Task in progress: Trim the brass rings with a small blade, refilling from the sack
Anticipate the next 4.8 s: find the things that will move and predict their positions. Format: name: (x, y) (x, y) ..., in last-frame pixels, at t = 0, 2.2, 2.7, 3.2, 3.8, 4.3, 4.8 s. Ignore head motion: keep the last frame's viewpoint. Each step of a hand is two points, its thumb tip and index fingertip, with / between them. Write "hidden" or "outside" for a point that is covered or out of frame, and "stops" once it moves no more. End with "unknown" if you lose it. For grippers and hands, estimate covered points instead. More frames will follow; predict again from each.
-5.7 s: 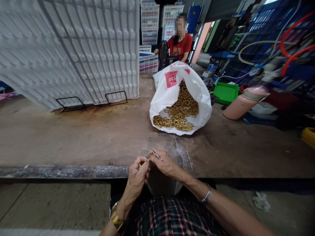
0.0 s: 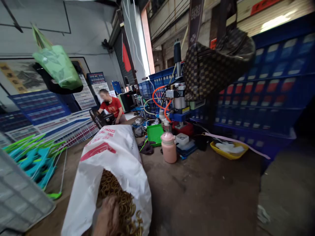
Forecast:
pile of brass rings: (121, 206) (121, 235) outside outside outside outside outside
left hand: (118, 203)/(122, 200) (121, 194)/(121, 184) (117, 219)/(118, 216) outside outside outside outside

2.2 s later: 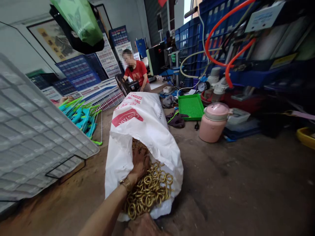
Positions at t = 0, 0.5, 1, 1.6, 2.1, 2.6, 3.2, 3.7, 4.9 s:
small blade with white handle: hidden outside (152, 234) outside outside outside (159, 226) (156, 206) (156, 194)
pile of brass rings: (148, 186) (148, 191) (141, 219) outside outside outside outside outside outside
left hand: (147, 157)/(147, 149) (145, 175)/(145, 172) (143, 200)/(144, 195) (135, 229)/(137, 217) outside outside outside outside outside

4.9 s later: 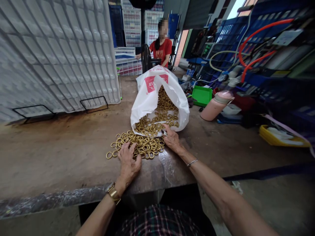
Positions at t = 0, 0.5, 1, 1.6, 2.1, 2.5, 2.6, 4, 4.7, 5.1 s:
small blade with white handle: (164, 132) (161, 159) (146, 157) (145, 165) (140, 166) (145, 166) (144, 168) (142, 167) (141, 171) (138, 174)
pile of brass rings: (140, 144) (135, 148) stops
brass ring: hidden (128, 170) (128, 170) (128, 170) (128, 170) (124, 173) (124, 173) (125, 182) (123, 182) (122, 186)
left hand: (138, 154)/(137, 144) (131, 159)/(131, 155) (131, 177)/(134, 173) (127, 174)/(130, 171) (129, 174)/(132, 172) (130, 170)/(130, 165) (132, 170)/(132, 165) (134, 175)/(135, 180) (130, 175)/(131, 180) (131, 176)/(133, 182)
right hand: (164, 133)/(163, 125) (160, 158)/(155, 156) (148, 159)/(145, 156) (146, 165)/(144, 162) (145, 167)/(141, 163) (146, 166)/(143, 162) (145, 166)/(142, 163) (135, 168)/(136, 173) (139, 172)/(135, 173) (141, 175)/(136, 174)

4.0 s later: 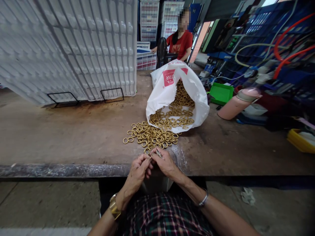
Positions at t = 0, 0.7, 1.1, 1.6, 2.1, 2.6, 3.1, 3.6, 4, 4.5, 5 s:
small blade with white handle: (158, 153) (156, 157) (152, 160) (152, 160) (149, 154) (151, 153) (156, 154) (156, 152) (156, 153) (150, 158) (146, 150)
brass ring: (149, 158) (148, 157) (148, 160) (148, 161) (137, 164) (135, 168) hidden hidden hidden hidden (133, 171)
brass ring: (147, 151) (147, 151) (147, 151) (147, 151) (147, 151) (146, 153) (148, 152) (148, 154) (148, 156) (145, 158) (136, 158)
left hand: (152, 158)/(151, 163) (147, 157)/(148, 163) (149, 158)/(150, 164) (150, 160)/(149, 167) (139, 157)/(139, 159) (140, 156)/(139, 158) (147, 153)/(147, 156) (149, 154)/(150, 160) (148, 154)/(148, 160) (147, 155)/(147, 161) (137, 156)/(140, 164)
right hand: (152, 153)/(152, 158) (154, 157)/(150, 158) (155, 161)/(150, 160) (155, 161)/(151, 159) (154, 156)/(148, 146) (155, 155)/(149, 151) (149, 153)/(148, 157) (149, 151)/(153, 158) (153, 153)/(150, 156) (154, 160)/(150, 158) (152, 152)/(148, 148)

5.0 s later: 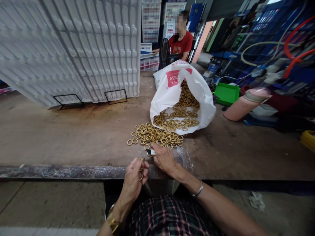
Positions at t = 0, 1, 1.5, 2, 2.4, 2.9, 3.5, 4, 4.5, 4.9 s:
small blade with white handle: (151, 152) (144, 150) (143, 150) (149, 151) (148, 152) (150, 151) (149, 153) (147, 160) (147, 163) (161, 154)
brass ring: (140, 175) (134, 170) hidden hidden hidden hidden hidden hidden hidden (131, 176)
brass ring: (142, 161) (134, 165) (129, 167) hidden hidden hidden hidden hidden hidden (130, 172)
brass ring: hidden hidden hidden (139, 154) (140, 156) (141, 157) (141, 158) (142, 160) (137, 161) (133, 161)
left hand: (142, 159)/(145, 166) (136, 154)/(136, 158) (131, 153)/(130, 155) (140, 156)/(141, 157) (140, 156)/(142, 160) (140, 157)/(142, 161) (141, 158)/(141, 163) (140, 157)/(140, 163) (141, 163)/(140, 171) (133, 157)/(133, 164)
right hand: (157, 154)/(152, 150) (148, 153)/(147, 147) (147, 153)/(145, 149) (143, 151)/(143, 154) (143, 153)/(147, 158) (144, 152)/(144, 158) (143, 153)/(145, 159) (149, 161)/(144, 160) (153, 164)/(148, 160) (162, 156)/(157, 151)

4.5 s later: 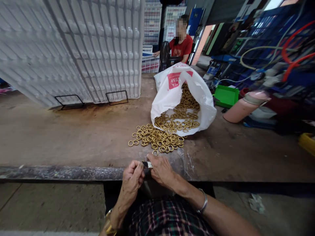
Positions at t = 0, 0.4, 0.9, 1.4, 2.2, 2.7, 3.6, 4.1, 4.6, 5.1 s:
small blade with white handle: (148, 165) (162, 155) (155, 157) (158, 157) (157, 155) (157, 156) (150, 165) (152, 154) (152, 157) (155, 157)
brass ring: hidden (133, 177) (133, 176) hidden hidden hidden hidden (135, 184) (134, 178) hidden
brass ring: hidden (133, 174) (134, 172) hidden hidden hidden hidden (135, 181) (135, 175) hidden
brass ring: (139, 162) (135, 163) (134, 169) hidden hidden hidden hidden (136, 179) (136, 173) hidden
brass ring: (155, 153) (155, 153) (155, 153) (155, 153) (150, 163) (147, 165) (144, 169) (135, 179) (135, 172) hidden
left hand: (142, 164)/(141, 172) (135, 158)/(135, 165) (135, 159)/(135, 164) (146, 159)/(144, 160) (148, 161)/(148, 165) (147, 163)/(148, 168) (145, 164)/(146, 170) (137, 164)/(137, 169) (140, 162)/(138, 161) (146, 161)/(147, 163)
right hand: (154, 166)/(149, 162) (163, 157)/(158, 152) (158, 158)/(154, 151) (158, 159)/(157, 156) (150, 156)/(153, 163) (150, 156)/(152, 162) (156, 165)/(151, 161) (154, 156)/(153, 153) (153, 157)/(151, 156) (148, 156)/(150, 162)

